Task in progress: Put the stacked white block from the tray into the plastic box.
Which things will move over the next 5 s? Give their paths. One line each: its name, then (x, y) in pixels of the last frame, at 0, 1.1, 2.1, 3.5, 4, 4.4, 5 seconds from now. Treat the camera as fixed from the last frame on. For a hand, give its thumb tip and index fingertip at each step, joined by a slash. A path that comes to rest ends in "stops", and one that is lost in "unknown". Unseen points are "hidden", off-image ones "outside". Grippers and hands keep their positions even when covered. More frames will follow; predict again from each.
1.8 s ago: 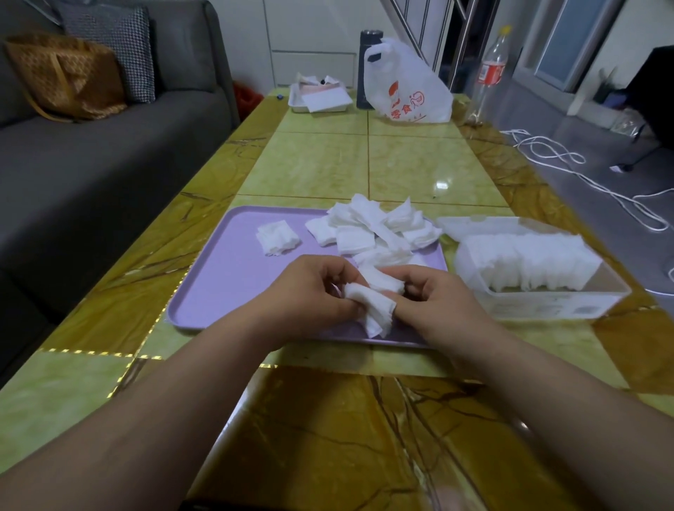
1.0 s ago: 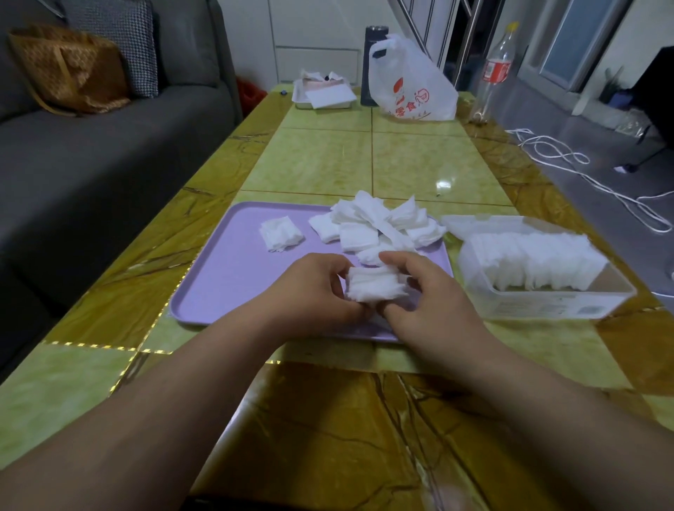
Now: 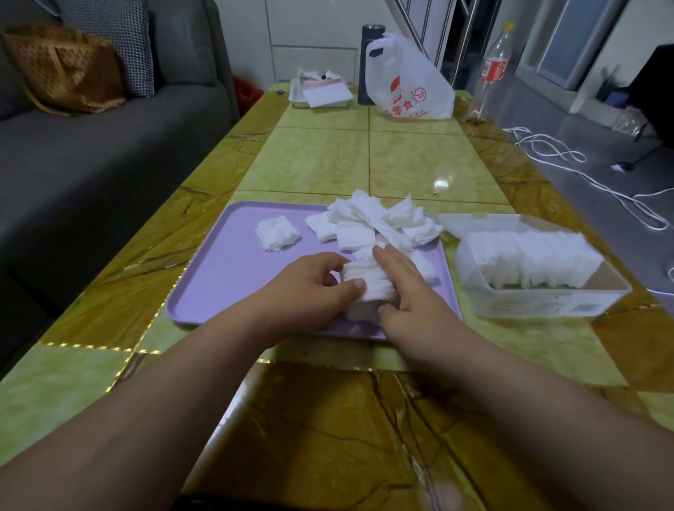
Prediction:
stacked block of white cotton pads: (369, 288) (375, 281) (417, 254) (376, 286) (378, 286) (377, 284) (378, 276)
left hand: (364, 277)/(360, 280) (375, 299)/(371, 286) (378, 302)/(367, 272) (365, 301)/(354, 285) (379, 319)/(366, 296) (387, 322)/(374, 289) (380, 303)/(372, 286)
right hand: (384, 307)/(373, 243) (384, 299)/(379, 272) (415, 265)/(422, 247) (384, 323)/(376, 278) (387, 316)/(376, 263) (380, 322)/(385, 235) (389, 303)/(394, 230)

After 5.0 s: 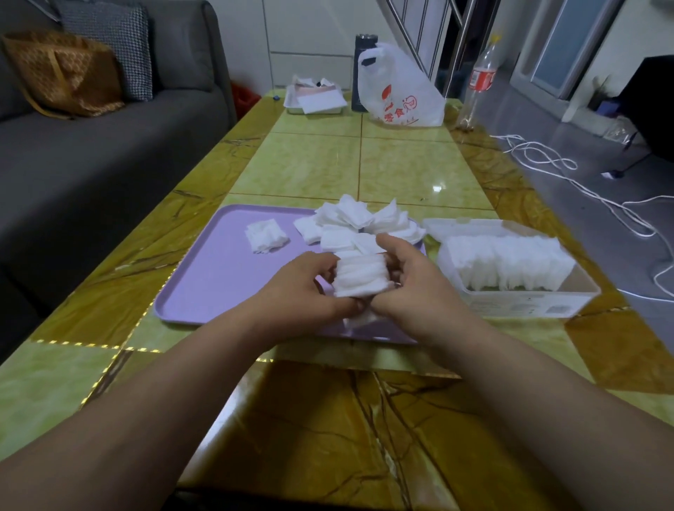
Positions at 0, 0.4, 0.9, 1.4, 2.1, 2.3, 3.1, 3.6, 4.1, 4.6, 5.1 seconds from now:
stacked block of white cotton pads: (361, 276) (433, 246) (509, 260) (493, 264) (498, 272) stops
small stack of white cotton pads: hidden hidden hidden hidden hidden hidden hidden hidden (380, 284) (386, 259) (369, 277)
loose pile of white cotton pads: (359, 225) (359, 225) (359, 225) (359, 225) (359, 225) (359, 225) (346, 261) (362, 254) (374, 238) stops
small white cotton pad wad: (266, 235) (266, 235) (266, 235) (266, 235) (266, 235) (266, 235) (276, 244) (261, 267) stops
left hand: (361, 302)/(354, 286) (419, 264)/(419, 248) (475, 269)/(465, 253) (473, 275)/(461, 272) (430, 260)/(430, 251) (342, 242)/(344, 224) (330, 272)/(333, 244) (340, 280)/(361, 243) (328, 242)/(342, 234) (349, 259)/(358, 242) (363, 284)/(356, 269)
right hand: (371, 302)/(377, 233) (424, 256)/(420, 243) (506, 257)/(553, 269) (472, 274)/(505, 256) (477, 233)/(470, 220) (400, 234)/(395, 208) (343, 260)/(337, 228) (386, 281)/(378, 254) (386, 304)/(369, 269) (397, 269)/(397, 260) (391, 271)/(371, 262)

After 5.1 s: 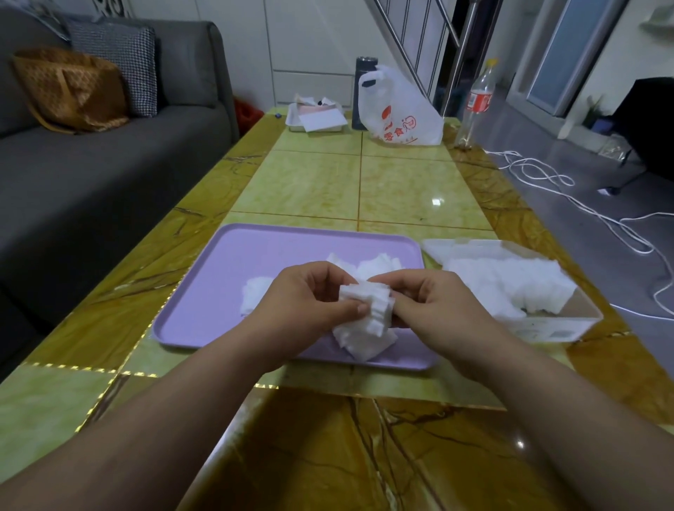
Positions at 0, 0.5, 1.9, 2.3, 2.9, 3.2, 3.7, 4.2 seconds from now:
small stack of white cotton pads: (368, 303) (369, 289) (369, 300) (372, 302) (376, 300) (378, 298) (378, 295) (373, 299)
left hand: (361, 310)/(355, 295) (367, 303)/(355, 275) (359, 294)/(370, 273) (364, 286)/(369, 278) (361, 283)/(366, 283) (359, 286)/(362, 285) (353, 282)/(356, 283) (359, 291)/(355, 292)
right hand: (390, 296)/(370, 288) (378, 305)/(368, 282) (383, 285)/(380, 292) (387, 285)/(386, 290) (389, 283)/(389, 287) (400, 271)/(400, 276) (424, 259)/(422, 263) (395, 276)/(391, 283)

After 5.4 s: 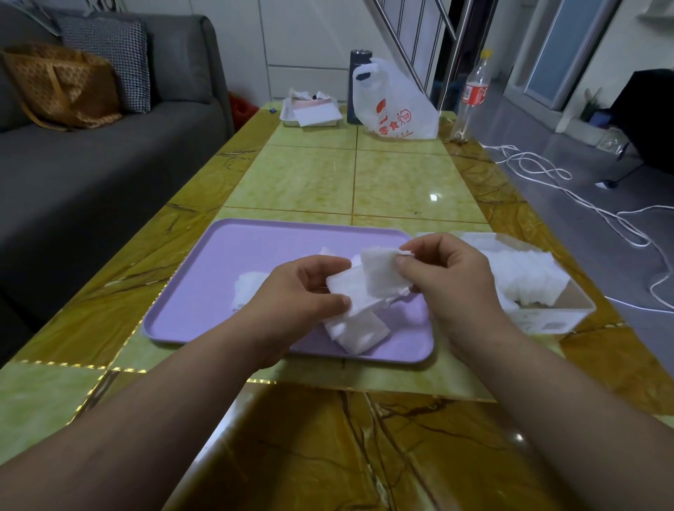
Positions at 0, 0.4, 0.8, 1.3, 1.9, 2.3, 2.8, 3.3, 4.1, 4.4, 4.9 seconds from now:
small stack of white cotton pads: (364, 283) (361, 288) (360, 290) (360, 290) (357, 286) (347, 283) (358, 288) (357, 291) (384, 278) (381, 292) (367, 291)
left hand: (343, 305)/(349, 267) (341, 290)/(351, 267) (344, 291)/(357, 268) (341, 285)/(356, 269) (345, 272)/(353, 263) (328, 278)/(342, 264) (342, 281)/(355, 265) (342, 286)/(358, 267) (360, 303)/(355, 278) (356, 324)/(355, 314) (356, 299)/(343, 285)
right hand: (400, 260)/(401, 255) (378, 280)/(382, 269) (373, 279)/(383, 252) (371, 281)/(373, 261) (381, 275)/(380, 280) (402, 253)/(404, 252) (375, 278)/(375, 277) (371, 279)/(378, 265) (392, 270)/(387, 257) (392, 284)/(383, 268) (382, 284)/(372, 267)

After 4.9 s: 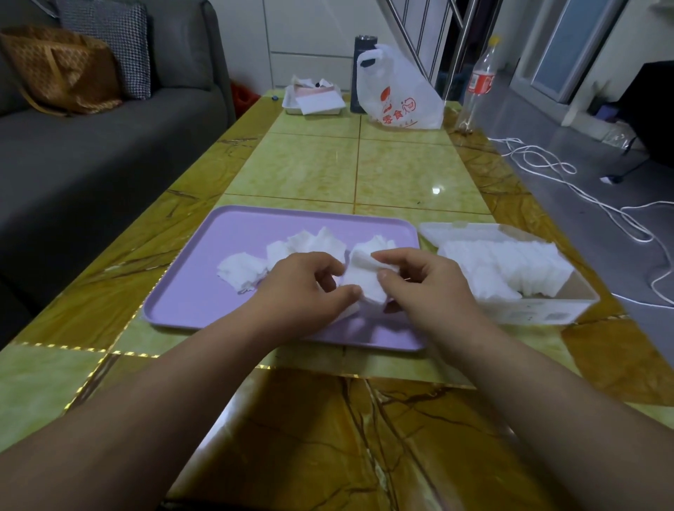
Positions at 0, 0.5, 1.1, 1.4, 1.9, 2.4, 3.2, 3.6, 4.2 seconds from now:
small stack of white cotton pads: (369, 278) (361, 279) (357, 285) (356, 267) (376, 273) (375, 273) (376, 275) (363, 273) (362, 275)
left hand: (358, 286)/(345, 272) (357, 290)/(348, 270) (344, 265)/(348, 263) (347, 276)/(346, 268) (353, 317)/(332, 291) (318, 247)/(325, 251) (324, 239)/(333, 238) (354, 263)/(351, 249) (353, 263)/(347, 261)
right hand: (384, 272)/(375, 255) (376, 265)/(371, 266) (368, 275)/(368, 264) (359, 280)/(362, 263) (379, 270)/(378, 274) (377, 273)/(375, 276) (383, 268)/(390, 267) (379, 280)/(366, 266) (371, 268)/(362, 266)

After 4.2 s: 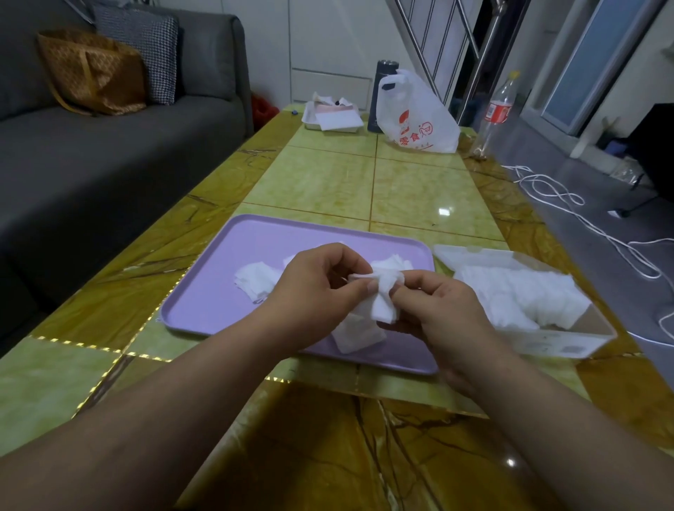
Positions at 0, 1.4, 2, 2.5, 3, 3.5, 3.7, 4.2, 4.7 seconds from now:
small stack of white cotton pads: (381, 294) (401, 295) (383, 297) (379, 303) (393, 291) (381, 304) (377, 305) (368, 301) (366, 307)
left hand: (374, 282)/(367, 279) (361, 294)/(352, 308) (370, 294)/(372, 279) (371, 302)/(362, 279) (357, 332)/(335, 315) (357, 314)/(367, 296) (356, 311)/(364, 290) (358, 319)/(352, 277) (358, 333)/(356, 300)
right hand: (390, 288)/(382, 285) (407, 286)/(412, 283) (391, 306)/(383, 290) (390, 290)/(375, 295) (396, 289)/(398, 286) (384, 302)/(391, 290) (379, 312)/(383, 295) (366, 325)/(370, 296) (368, 325)/(379, 268)

